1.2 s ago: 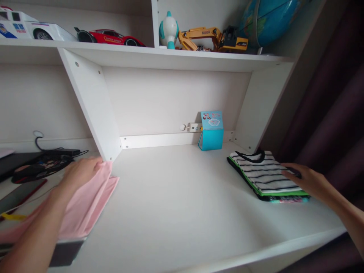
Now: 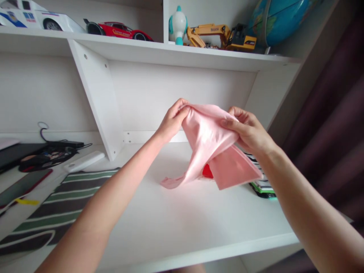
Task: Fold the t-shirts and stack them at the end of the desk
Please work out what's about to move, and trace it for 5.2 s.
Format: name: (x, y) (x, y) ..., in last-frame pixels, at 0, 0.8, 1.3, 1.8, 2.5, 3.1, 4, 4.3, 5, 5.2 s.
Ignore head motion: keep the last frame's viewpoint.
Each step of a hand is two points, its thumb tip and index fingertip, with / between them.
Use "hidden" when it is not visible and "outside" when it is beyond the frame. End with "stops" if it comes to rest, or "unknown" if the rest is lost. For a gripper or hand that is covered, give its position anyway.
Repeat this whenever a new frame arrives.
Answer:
pink t-shirt with black lettering: (209, 144) (186, 161) (199, 124) (194, 141) (190, 121) (185, 200) (179, 198) (179, 196) (187, 192) (187, 189)
left hand: (188, 106)/(189, 111) (184, 138)/(173, 140) (145, 95)/(145, 98) (131, 83)/(128, 83) (130, 117)/(134, 114) (159, 189)/(163, 186) (157, 168)/(153, 160) (142, 160)/(140, 157) (136, 157)/(131, 158) (139, 151)/(134, 153)
right hand: (222, 126)/(229, 127) (231, 113)/(226, 111) (258, 85)/(260, 86) unknown

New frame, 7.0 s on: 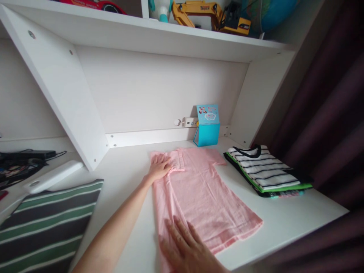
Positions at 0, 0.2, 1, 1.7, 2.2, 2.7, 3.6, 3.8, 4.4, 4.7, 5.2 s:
pink t-shirt with black lettering: (196, 199) (195, 203) (197, 200) (185, 206) (181, 209) (180, 210) (185, 221) (187, 230) (178, 187) (178, 186) (179, 171)
left hand: (171, 166)/(170, 158) (173, 166)/(171, 158) (173, 167)/(171, 157) (162, 158)/(166, 155) (162, 161)/(165, 155) (188, 167)/(184, 156) outside (159, 272)/(173, 266) (154, 172)/(154, 172) (156, 168)/(155, 167) (156, 151)/(153, 152)
right hand: (170, 267)/(161, 237) (207, 177)/(204, 172) unknown

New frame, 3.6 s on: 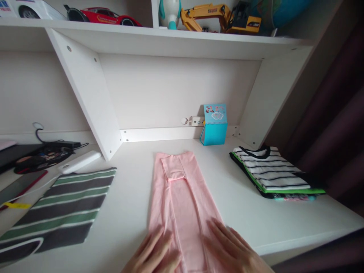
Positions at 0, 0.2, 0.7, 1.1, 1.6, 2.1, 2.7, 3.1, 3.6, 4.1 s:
pink t-shirt with black lettering: (183, 209) (182, 211) (180, 180) (181, 180) (181, 164) (180, 187) (191, 180) (184, 193) (187, 192) (191, 190)
left hand: outside/(184, 259) (155, 236)/(168, 236) (160, 165)/(160, 165) (161, 162)/(161, 161) (161, 146)/(159, 147) (157, 181)/(165, 177) (173, 187)/(176, 185) (176, 191)/(171, 172) (165, 185)/(166, 181) (171, 186)/(174, 176)
right hand: outside/(206, 241) (235, 226)/(219, 220) (191, 160)/(192, 159) (192, 158)/(194, 157) (199, 144)/(200, 142) (204, 192)/(199, 191) (197, 207)/(193, 203) (193, 199)/(195, 179) (213, 187)/(212, 187) (215, 184)/(214, 184)

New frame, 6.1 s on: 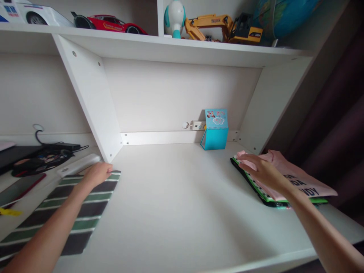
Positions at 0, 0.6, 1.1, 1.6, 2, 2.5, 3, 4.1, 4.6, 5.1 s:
green and gray striped t-shirt: (71, 212) (194, 187) (232, 197) (192, 179) (187, 220) (185, 211) (180, 208) (182, 209) (178, 208) (179, 212)
left hand: (116, 171)/(110, 175) (210, 158)/(208, 150) (169, 150)/(167, 154) (144, 194)/(150, 197) (178, 178)/(179, 175) (178, 166)/(179, 167) (147, 156)/(150, 151) (174, 168)/(174, 163) (143, 157)/(136, 157) (162, 165)/(159, 159)
right hand: (241, 165)/(236, 161) (221, 146)/(226, 145) (244, 134)/(244, 133) (248, 191)/(241, 186) (210, 171)/(209, 174) (193, 165)/(196, 164) unknown

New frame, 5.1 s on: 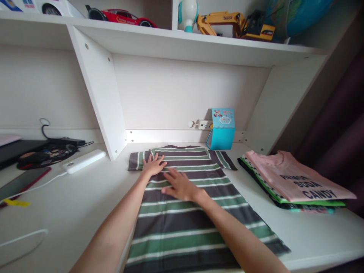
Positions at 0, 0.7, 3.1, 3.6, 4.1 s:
green and gray striped t-shirt: (188, 209) (189, 211) (203, 202) (203, 203) (206, 201)
left hand: (167, 162)/(164, 156) (166, 162)/(163, 156) (172, 140)/(172, 139) (178, 150)/(178, 148) (183, 161)/(179, 155)
right hand: (165, 190)/(167, 174) (175, 213)/(168, 189) unknown

